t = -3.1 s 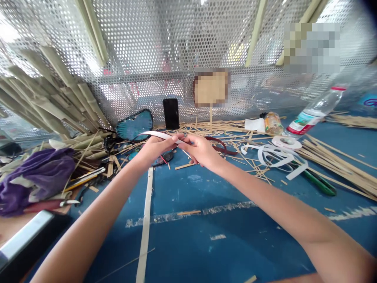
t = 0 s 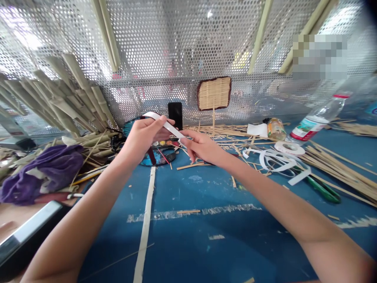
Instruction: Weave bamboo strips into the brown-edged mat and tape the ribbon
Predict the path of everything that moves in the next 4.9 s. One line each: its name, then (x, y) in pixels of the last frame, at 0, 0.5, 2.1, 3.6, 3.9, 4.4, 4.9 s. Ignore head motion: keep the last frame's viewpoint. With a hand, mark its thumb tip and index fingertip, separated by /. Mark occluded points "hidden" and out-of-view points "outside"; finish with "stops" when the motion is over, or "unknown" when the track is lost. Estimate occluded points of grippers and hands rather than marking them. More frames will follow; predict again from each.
dark brown ribbon with white tape backing: (174, 132) (176, 132) (174, 138) (147, 116) (145, 138) (133, 158) (128, 162)
thin roll of white double-sided tape: (187, 149) (190, 152) hidden (193, 155) (193, 162) (186, 170) (182, 176)
right hand: (180, 139)/(174, 139) (179, 140)/(175, 140) (180, 146)/(180, 151) (184, 140)/(185, 151) (180, 147)/(182, 158) (169, 164)/(177, 170) (167, 171)/(173, 178)

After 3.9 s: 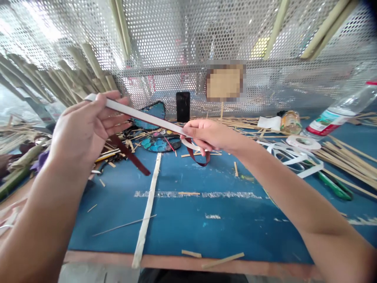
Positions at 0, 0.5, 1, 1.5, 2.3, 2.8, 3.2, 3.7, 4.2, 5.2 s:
dark brown ribbon with white tape backing: (150, 119) (139, 137) (135, 141) (131, 142) (138, 151) (137, 151) (133, 149) (136, 160) stops
thin roll of white double-sided tape: (193, 145) (187, 153) (183, 158) (180, 160) (180, 164) (179, 162) (178, 161) (181, 160) (180, 164) (180, 167)
left hand: (112, 96)/(123, 96) (97, 119)/(109, 116) (90, 124)/(101, 121) (73, 128)/(105, 125) (155, 144)/(165, 141) (148, 143)/(163, 140) (143, 140)/(154, 133) (174, 159)/(178, 153) (171, 161)/(167, 176) (162, 154)/(169, 143)
right hand: (182, 130)/(184, 141) (171, 146)/(179, 153) (169, 152)/(175, 161) (168, 150)/(173, 161) (166, 156)/(169, 165) (166, 155)/(171, 162) (166, 152)/(171, 160) (169, 150)/(172, 154) (168, 152)/(171, 154) (165, 161)/(165, 161)

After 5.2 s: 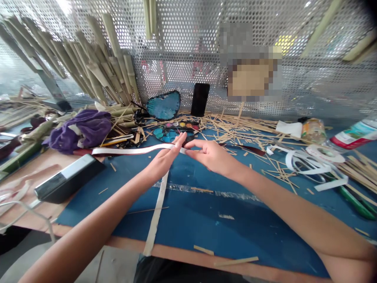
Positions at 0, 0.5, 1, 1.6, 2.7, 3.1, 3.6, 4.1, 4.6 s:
dark brown ribbon with white tape backing: (153, 148) (154, 143) (152, 141) (154, 138) (154, 144) (151, 139) (150, 144) stops
left hand: (181, 144)/(187, 135) (182, 142)/(181, 154) (175, 136)/(179, 139) (171, 135)/(179, 137) (183, 143)/(187, 139) (171, 134)/(181, 133) (169, 135)/(180, 126) (173, 135)/(177, 134) (172, 138)/(182, 138)
right hand: (184, 152)/(182, 153) (184, 153)/(179, 153) (182, 151)/(185, 160) (182, 155)/(185, 163) (183, 152)/(183, 156) (182, 155)/(181, 159) (185, 149)/(186, 153) (190, 147)/(192, 144) (187, 152)/(193, 152)

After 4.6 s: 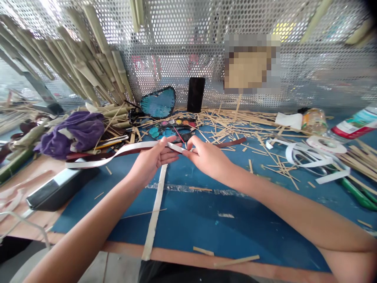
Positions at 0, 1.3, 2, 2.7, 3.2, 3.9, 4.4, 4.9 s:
dark brown ribbon with white tape backing: (141, 146) (138, 151) (131, 145) (131, 141) (133, 138) (119, 139) (132, 150) (127, 140)
left hand: (167, 137)/(177, 137) (177, 141)/(183, 140) (166, 132)/(173, 128) (166, 138)/(171, 143) (163, 135)/(174, 141) (140, 132)/(159, 136) (171, 143)/(184, 132) (164, 133)/(169, 131)
right hand: (183, 152)/(189, 151) (179, 150)/(182, 152) (178, 148)/(176, 149) (177, 157)/(183, 160) (178, 154)/(175, 148) (182, 149)/(182, 152) (178, 151)/(180, 155) (179, 153)/(179, 158)

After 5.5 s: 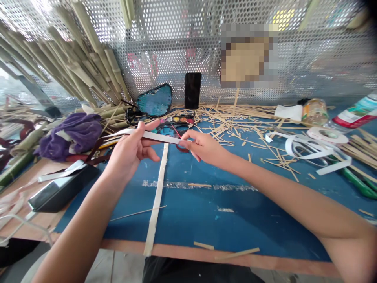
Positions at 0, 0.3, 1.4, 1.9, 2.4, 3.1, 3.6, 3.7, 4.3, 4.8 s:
dark brown ribbon with white tape backing: (124, 133) (125, 132) (119, 155) (125, 152) (124, 153) (124, 153) (124, 154) (125, 153) (115, 156) (113, 155)
left hand: (144, 122)/(160, 123) (144, 121)/(162, 123) (154, 128)/(169, 137) (170, 141)/(176, 142) (180, 148)/(180, 145) (175, 155)/(170, 157) (174, 146)/(184, 148) (168, 137)/(180, 142) (157, 133)/(168, 131) (154, 131)/(166, 130)
right hand: (178, 142)/(182, 148) (176, 147)/(172, 142) (180, 146)/(177, 153) (187, 139)/(186, 144) (183, 144)/(182, 149) (183, 138)/(182, 144) (186, 140)/(184, 144) (185, 141)/(182, 145) (174, 157)/(178, 162) (175, 150)/(180, 158)

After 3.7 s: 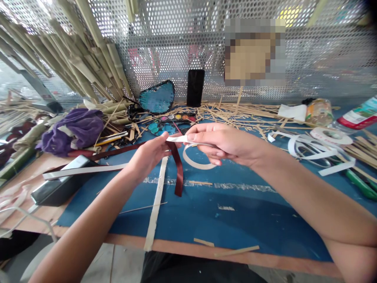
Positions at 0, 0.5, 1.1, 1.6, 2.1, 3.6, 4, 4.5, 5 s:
dark brown ribbon with white tape backing: (127, 149) (116, 151) (115, 150) (115, 151) (114, 151) (122, 150) (122, 150) (124, 149) (120, 151)
thin roll of white double-sided tape: (200, 156) (188, 162) hidden hidden (188, 156) (183, 160) hidden hidden hidden
left hand: (170, 134)/(182, 139) (159, 129)/(170, 128) (156, 127)/(168, 127) (156, 128)/(171, 129) (150, 123)/(165, 117) (160, 127)/(174, 118) (158, 127)/(173, 118) (169, 133)/(181, 127) (161, 132)/(165, 126)
right hand: (187, 138)/(185, 142) (176, 154)/(179, 159) (177, 147)/(182, 154) (176, 147)/(181, 152) (176, 145)/(174, 144) (175, 147)/(172, 153) (177, 145)/(177, 151) (174, 147)/(176, 152) (181, 147)/(186, 148)

